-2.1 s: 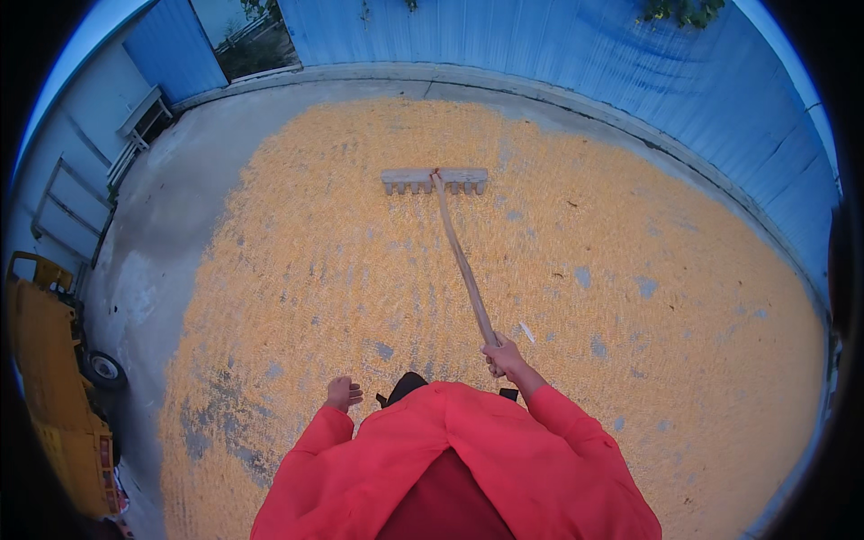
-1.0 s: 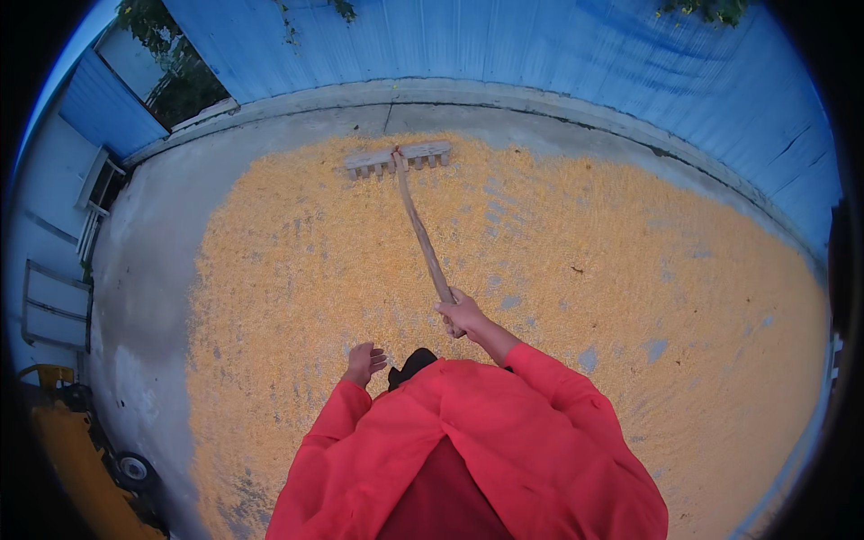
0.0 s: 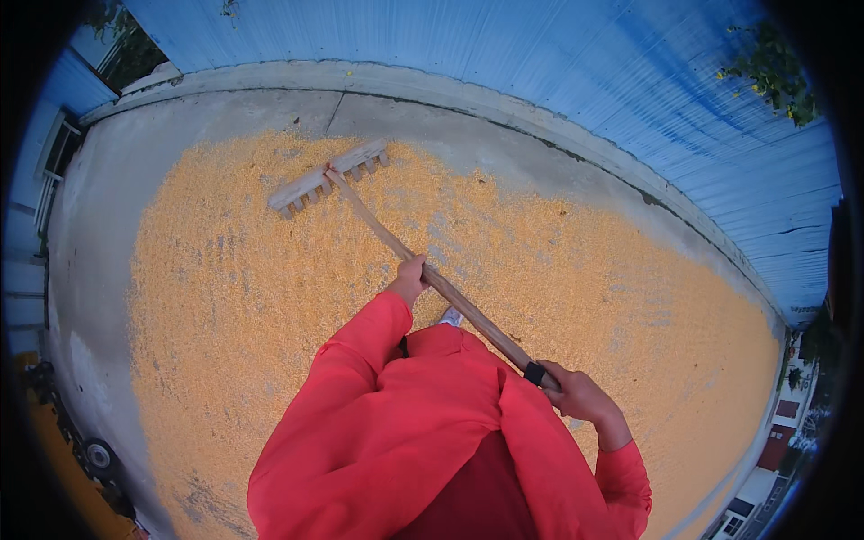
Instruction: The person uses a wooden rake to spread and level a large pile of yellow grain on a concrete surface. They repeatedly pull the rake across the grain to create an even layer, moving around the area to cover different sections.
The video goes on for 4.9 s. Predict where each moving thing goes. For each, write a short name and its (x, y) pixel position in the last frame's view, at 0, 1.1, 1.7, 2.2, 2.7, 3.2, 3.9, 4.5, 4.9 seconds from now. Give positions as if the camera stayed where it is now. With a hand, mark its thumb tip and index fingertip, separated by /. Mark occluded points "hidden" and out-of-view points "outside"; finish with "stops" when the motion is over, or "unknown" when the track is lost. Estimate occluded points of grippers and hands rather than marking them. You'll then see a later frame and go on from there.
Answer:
wooden rake: (394, 244) (446, 151) (485, 274) (497, 416) (491, 476) (471, 537) outside outside outside
left hand: (424, 252)/(425, 258) (486, 129)/(488, 133) (487, 207)/(488, 206) (480, 340)/(481, 335) (470, 410)/(469, 403) (452, 498)/(451, 490) outside outside/(521, 538) outside
right hand: (544, 394)/(543, 363) (637, 72)/(641, 68) (560, 49)/(557, 41) (543, 254)/(538, 250) (522, 367)/(498, 372) (477, 492)/(460, 493) outside outside outside

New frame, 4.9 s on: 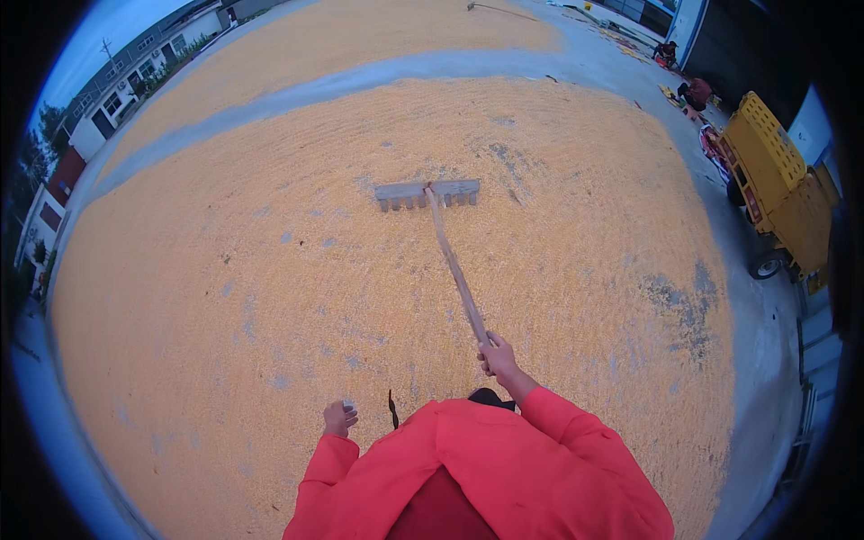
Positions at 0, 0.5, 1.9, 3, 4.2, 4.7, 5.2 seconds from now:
wooden rake: (452, 262) (437, 156) (434, 75) (420, 58) (318, 99) (291, 127) (249, 167)
left hand: (341, 403)/(344, 403) (376, 274)/(380, 280) (389, 114)/(391, 117) (442, 53)/(444, 56) (319, 96)/(322, 98) (292, 110)/(295, 111) (247, 153)/(250, 154)
right hand: (481, 347)/(487, 335) (463, 217)/(467, 214) (495, 84)/(498, 83) (483, 11)/(486, 8) (333, 47)/(330, 43) (303, 61)/(298, 67) (253, 104)/(246, 111)

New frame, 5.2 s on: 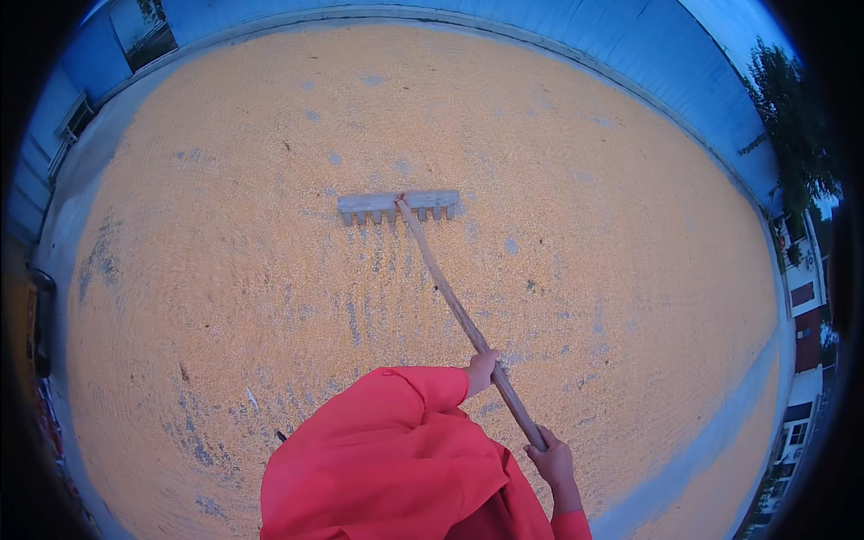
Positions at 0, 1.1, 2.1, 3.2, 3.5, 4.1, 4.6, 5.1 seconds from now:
wooden rake: (447, 292) (414, 83) (384, 21) outside outside outside outside outside
left hand: (498, 350)/(495, 356) (455, 128)/(456, 134) (405, 40)/(406, 44) (385, 4)/(386, 6) outside/(384, 0) outside (385, 1)/(384, 2) (388, 3)/(386, 3)
right hand: (526, 447)/(539, 427) (461, 129)/(463, 128) (402, 31)/(406, 32) outside outside outside outside outside

